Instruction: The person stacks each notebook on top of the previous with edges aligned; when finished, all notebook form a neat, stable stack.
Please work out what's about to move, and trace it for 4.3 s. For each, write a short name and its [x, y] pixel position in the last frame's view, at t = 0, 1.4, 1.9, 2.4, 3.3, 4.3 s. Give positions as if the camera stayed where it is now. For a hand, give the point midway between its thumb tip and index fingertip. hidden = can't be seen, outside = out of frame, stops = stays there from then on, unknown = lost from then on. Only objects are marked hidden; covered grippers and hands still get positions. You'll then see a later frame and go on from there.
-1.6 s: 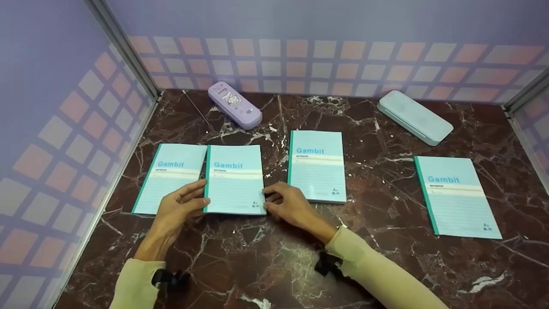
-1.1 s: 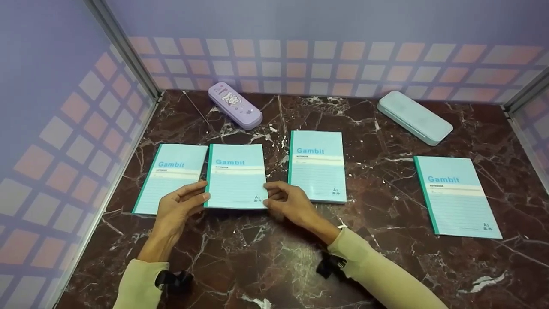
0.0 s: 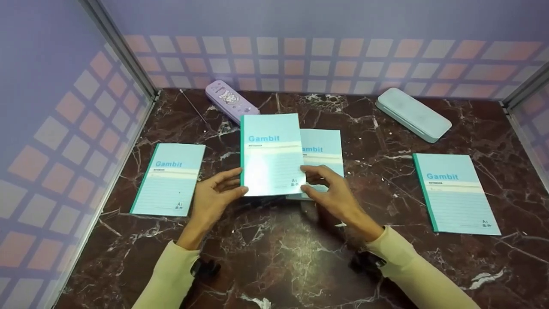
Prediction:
light blue Gambit notebook: [273, 154] [313, 154] [315, 160] stops
left hand: [242, 177] [283, 171] [287, 177] [288, 178] [287, 186] [287, 186]
right hand: [298, 175] [335, 176] [337, 180] [337, 182] [339, 188] [339, 188]

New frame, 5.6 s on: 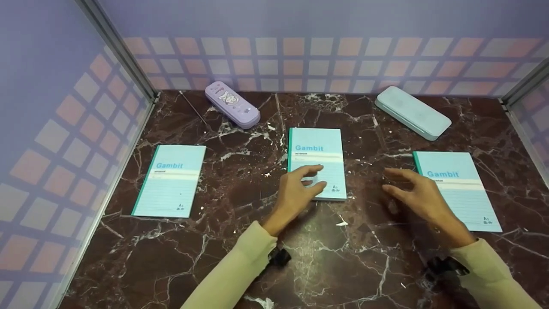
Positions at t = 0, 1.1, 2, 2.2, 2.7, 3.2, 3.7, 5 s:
light blue Gambit notebook: [456, 191] [456, 191] [456, 191] [456, 191] [455, 191] [451, 191] [447, 188] [447, 181]
left hand: [321, 172] [384, 187] [414, 194] [420, 196] [426, 198] [426, 197] [421, 189] [415, 187]
right hand: [382, 175] [450, 179] [478, 192] [482, 194] [478, 198] [473, 198] [470, 197] [476, 192]

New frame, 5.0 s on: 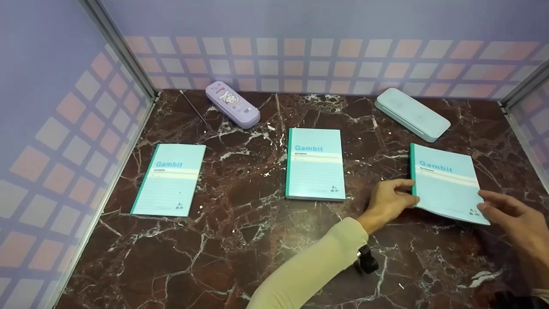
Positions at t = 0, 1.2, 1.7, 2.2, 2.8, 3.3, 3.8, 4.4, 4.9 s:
light blue Gambit notebook: [446, 182] [382, 156] [345, 156] [325, 154] [316, 159] stops
left hand: [414, 188] [349, 170] [315, 173] [296, 171] [288, 174] [287, 176] [289, 177] [289, 184] [288, 184]
right hand: [474, 194] [411, 169] [371, 169] [350, 166] [339, 172] [338, 173] [338, 179] [339, 185] [339, 185]

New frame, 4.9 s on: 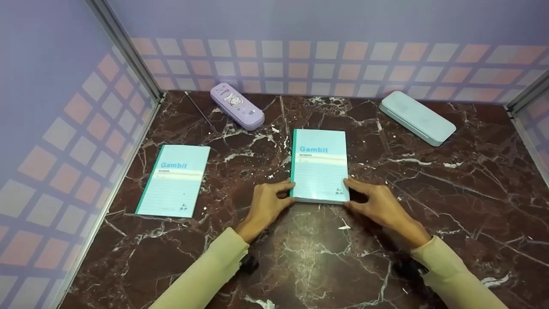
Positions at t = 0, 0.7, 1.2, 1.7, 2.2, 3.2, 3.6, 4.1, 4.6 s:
left hand: [292, 187] [289, 185] [256, 164] [208, 162] [170, 168] [143, 185] stops
right hand: [343, 188] [342, 182] [310, 171] [261, 177] [225, 184] [196, 192] [192, 194] [195, 192] [204, 187]

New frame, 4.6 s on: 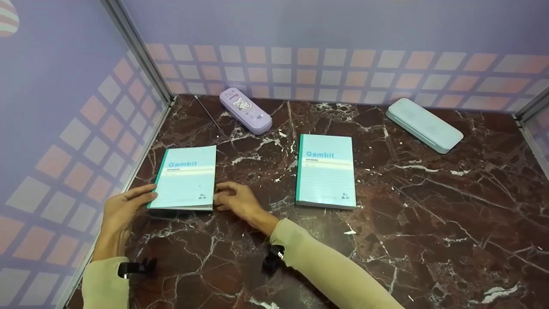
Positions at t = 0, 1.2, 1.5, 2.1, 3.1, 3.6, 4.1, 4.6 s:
light blue Gambit notebook: [184, 178] [216, 158] [239, 153] [281, 149] [326, 158] [327, 164] [328, 167] [327, 169]
left hand: [155, 186] [185, 174] [208, 173] [250, 168] [295, 176] [298, 182] [299, 184] [299, 189]
right hand: [212, 189] [243, 171] [265, 167] [306, 167] [349, 179] [350, 185] [349, 188] [347, 193]

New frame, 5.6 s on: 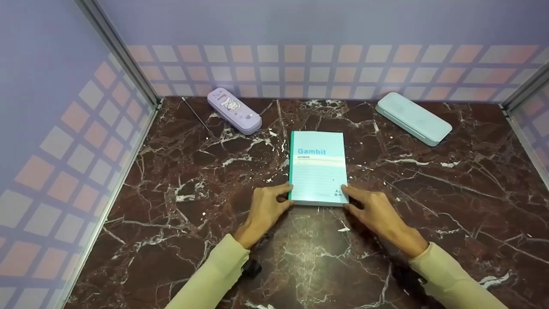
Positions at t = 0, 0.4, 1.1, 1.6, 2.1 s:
left hand: [291, 190] [289, 185] [267, 151] [253, 144] [247, 144]
right hand: [342, 192] [342, 188] [367, 149] [378, 140] [384, 139]

